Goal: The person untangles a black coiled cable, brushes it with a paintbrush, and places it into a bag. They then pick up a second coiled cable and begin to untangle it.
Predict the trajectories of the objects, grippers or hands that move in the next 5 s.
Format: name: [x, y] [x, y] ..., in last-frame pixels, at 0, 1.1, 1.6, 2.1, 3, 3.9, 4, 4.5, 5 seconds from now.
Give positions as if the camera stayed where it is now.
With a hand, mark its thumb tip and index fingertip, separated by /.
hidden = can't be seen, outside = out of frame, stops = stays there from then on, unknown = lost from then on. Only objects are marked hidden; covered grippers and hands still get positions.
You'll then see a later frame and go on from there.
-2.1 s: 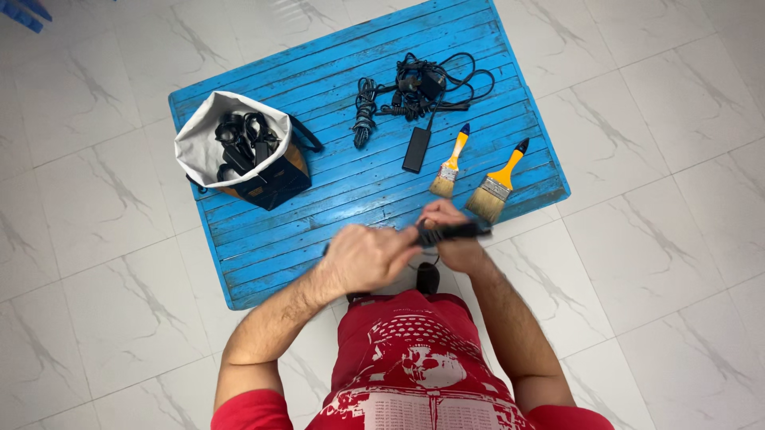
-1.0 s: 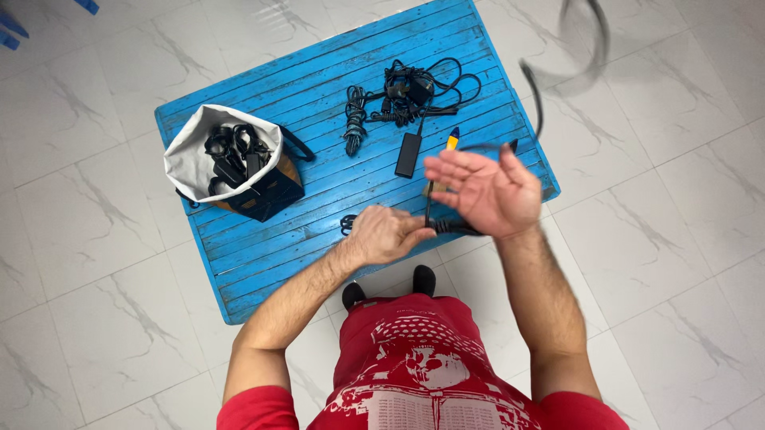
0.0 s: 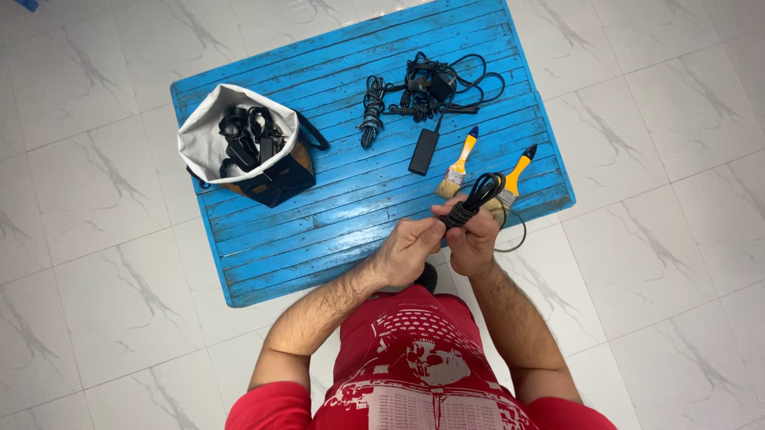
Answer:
black coiled cable: [449, 222] [417, 201] [431, 247] [404, 211] [389, 188] [395, 201] [391, 186] [432, 219] [438, 259]
left hand: [435, 226]/[429, 250] [417, 211]/[416, 191] [440, 257]/[421, 259] [399, 216]/[407, 221] [402, 192]/[390, 187] [406, 212]/[400, 188] [404, 194]/[400, 178] [438, 236]/[432, 223] [431, 248]/[423, 274]
right hand: [449, 234]/[438, 212] [471, 233]/[460, 241] [446, 179]/[416, 174] [414, 223]/[407, 229] [449, 247]/[445, 232] [417, 236]/[416, 247] [419, 244]/[418, 248] [437, 181]/[419, 200] [463, 203]/[442, 177]

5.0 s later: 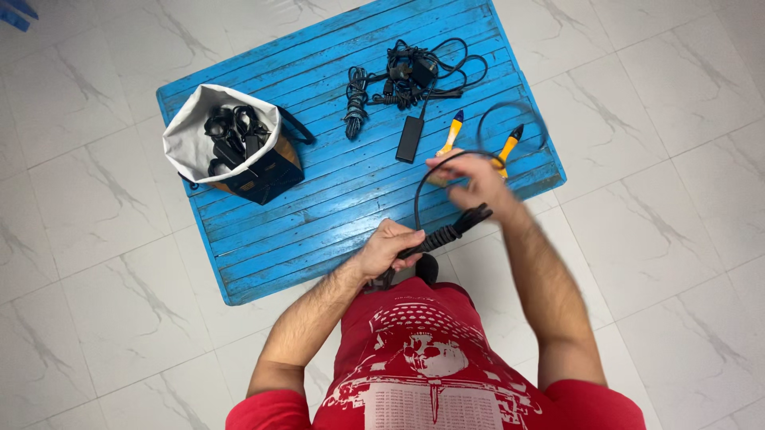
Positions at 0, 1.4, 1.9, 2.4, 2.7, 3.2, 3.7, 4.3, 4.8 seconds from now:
black coiled cable: [427, 244] [416, 202] [356, 214] [318, 161] [343, 211] [376, 282] [325, 212] [341, 197] [316, 170]
left hand: [420, 233]/[414, 260] [391, 219]/[407, 224] [332, 220]/[342, 240] [319, 171]/[311, 176] [349, 213]/[330, 211] [351, 299]/[351, 280] [337, 205]/[328, 222] [312, 222]/[311, 210] [324, 177]/[308, 175]
right hand: [447, 185]/[425, 160] [407, 204]/[403, 206] [413, 193]/[410, 190] [380, 246]/[386, 231] [413, 202]/[408, 194] [392, 187]/[391, 182] [388, 193]/[399, 182] [366, 230]/[364, 229] [387, 217]/[378, 205]

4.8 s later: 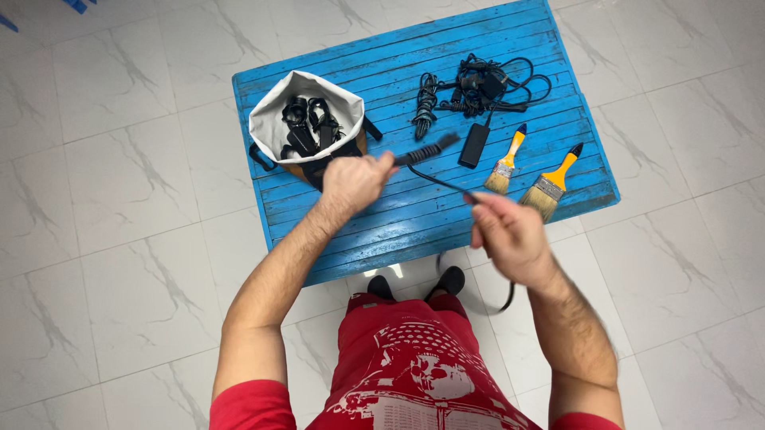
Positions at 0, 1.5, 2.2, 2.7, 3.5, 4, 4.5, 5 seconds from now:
black coiled cable: [398, 161] [455, 273] [414, 194] [443, 272] [414, 185] [428, 208] [452, 264] [432, 184]
left hand: [397, 171]/[379, 167] [438, 281]/[443, 281] [416, 202]/[400, 197] [430, 279]/[431, 267] [413, 193]/[406, 186] [425, 220]/[418, 203] [440, 272]/[442, 257] [426, 199]/[431, 175]
right hand: [475, 211]/[463, 199] [491, 183]/[490, 196] [477, 241]/[465, 217] [480, 179]/[461, 159] [442, 263]/[436, 267] [475, 233]/[456, 217] [463, 168]/[464, 181] [444, 243]/[435, 258]

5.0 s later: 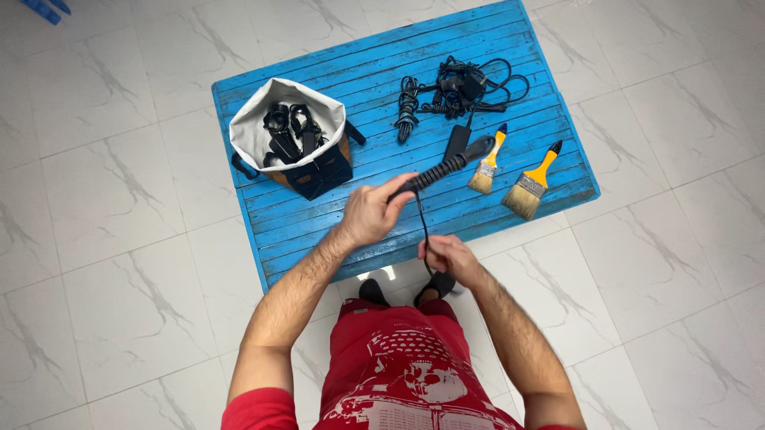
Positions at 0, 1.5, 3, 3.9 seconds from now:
black coiled cable: [417, 183] [442, 261] [433, 223] [452, 247]
left hand: [411, 196]/[416, 173] [429, 268]/[426, 261] [419, 229]/[407, 235] [443, 256]/[430, 250]
right hand: [431, 241]/[423, 256] [453, 182]/[451, 178] [464, 187]/[460, 199] [462, 171]/[459, 170]

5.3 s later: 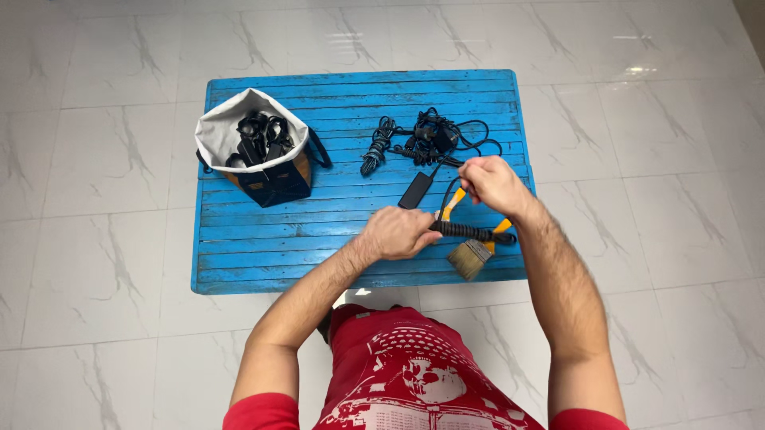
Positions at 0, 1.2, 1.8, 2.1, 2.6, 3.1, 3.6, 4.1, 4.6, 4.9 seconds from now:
black coiled cable: [441, 227] [424, 189] [412, 182] [425, 208] [417, 202] [417, 188] [411, 204] [418, 216] [408, 220] [405, 221]
left hand: [437, 238]/[420, 227] [411, 214]/[413, 197] [396, 202]/[399, 171] [425, 217]/[406, 209] [413, 217]/[400, 205] [404, 206]/[415, 182] [400, 197]/[421, 192] [413, 208]/[427, 213] [408, 216]/[422, 213] [407, 216]/[420, 209]
right hand: [467, 169]/[466, 186] [421, 204]/[422, 196] [422, 202]/[426, 208] [424, 180]/[436, 187] [411, 210]/[402, 193] [421, 196]/[419, 179] [425, 200]/[420, 199] [439, 202]/[434, 206] [430, 210]/[428, 189] [425, 208]/[422, 198]

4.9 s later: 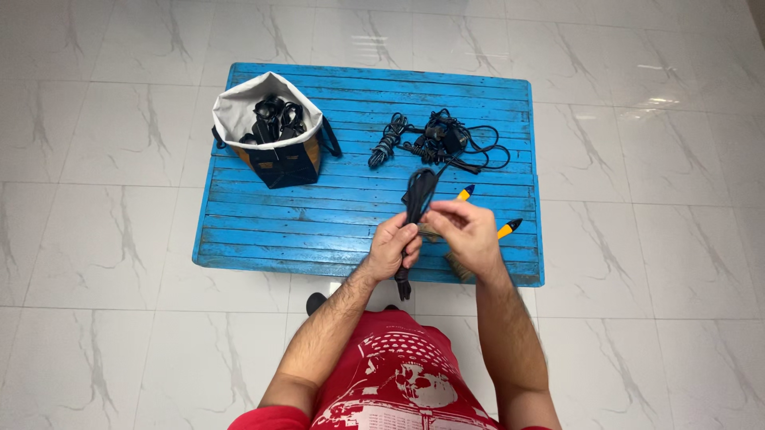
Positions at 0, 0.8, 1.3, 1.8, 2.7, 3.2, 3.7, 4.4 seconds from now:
black coiled cable: [411, 229] [417, 234] [423, 230] [422, 221] [420, 234] [408, 211] [385, 241] [437, 232]
left hand: [413, 225]/[428, 220] [414, 220]/[424, 219] [419, 227]/[419, 211] [413, 248]/[395, 219] [410, 216]/[431, 229] [398, 200]/[421, 200] [366, 249]/[409, 239] [441, 230]/[453, 222]
right hand: [432, 219]/[430, 208] [438, 226]/[435, 225] [445, 231]/[440, 228] [456, 228]/[441, 221] [459, 242]/[452, 242] [412, 246]/[388, 257] [397, 269]/[377, 298] [437, 273]/[427, 263]

